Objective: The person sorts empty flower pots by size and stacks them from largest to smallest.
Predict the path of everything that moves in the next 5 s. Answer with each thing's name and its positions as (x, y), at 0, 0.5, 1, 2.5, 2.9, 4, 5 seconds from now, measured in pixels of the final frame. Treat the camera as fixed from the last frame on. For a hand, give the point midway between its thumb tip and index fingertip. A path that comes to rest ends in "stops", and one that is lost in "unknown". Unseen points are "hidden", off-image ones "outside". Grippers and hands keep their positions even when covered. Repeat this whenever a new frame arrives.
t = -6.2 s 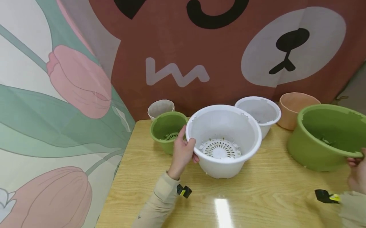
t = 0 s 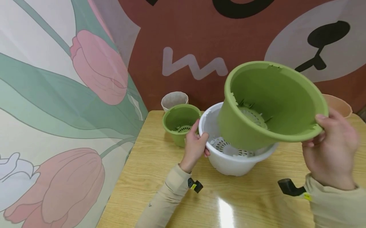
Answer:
large green flower pot: (271, 106) (258, 114) (251, 119) (242, 126) (242, 127) (239, 130) (238, 131)
right hand: (317, 112) (299, 113) (289, 116) (275, 120) (278, 122) (272, 123) (270, 127)

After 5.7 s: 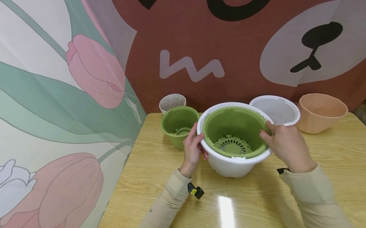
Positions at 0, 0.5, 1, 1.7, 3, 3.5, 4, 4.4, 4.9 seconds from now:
right hand: (266, 128) (267, 127) (283, 118) (298, 122) (287, 124) (286, 124) (286, 124) (288, 122) (293, 119)

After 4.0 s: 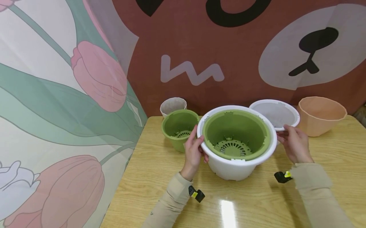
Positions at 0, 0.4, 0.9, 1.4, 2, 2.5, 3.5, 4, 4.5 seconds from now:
medium white flower pot: (274, 119) (275, 118) (278, 116) (282, 112) (284, 109) (290, 104) (305, 93) (306, 90) (296, 92)
right hand: (285, 126) (287, 124) (291, 121) (296, 118) (302, 114) (310, 110) (336, 103) (339, 103) (331, 104)

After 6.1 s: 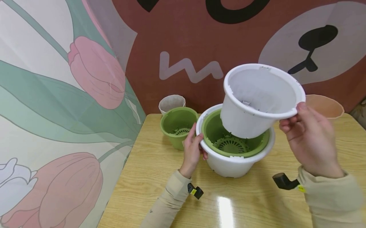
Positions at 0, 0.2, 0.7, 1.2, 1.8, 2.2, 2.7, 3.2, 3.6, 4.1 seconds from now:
medium white flower pot: (261, 100) (257, 102) (254, 107) (252, 111) (244, 119) (241, 122) (239, 125) (239, 126) (237, 127) (235, 129)
right hand: (299, 109) (294, 111) (289, 116) (284, 119) (274, 121) (270, 123) (268, 126) (266, 128) (266, 131) (263, 129)

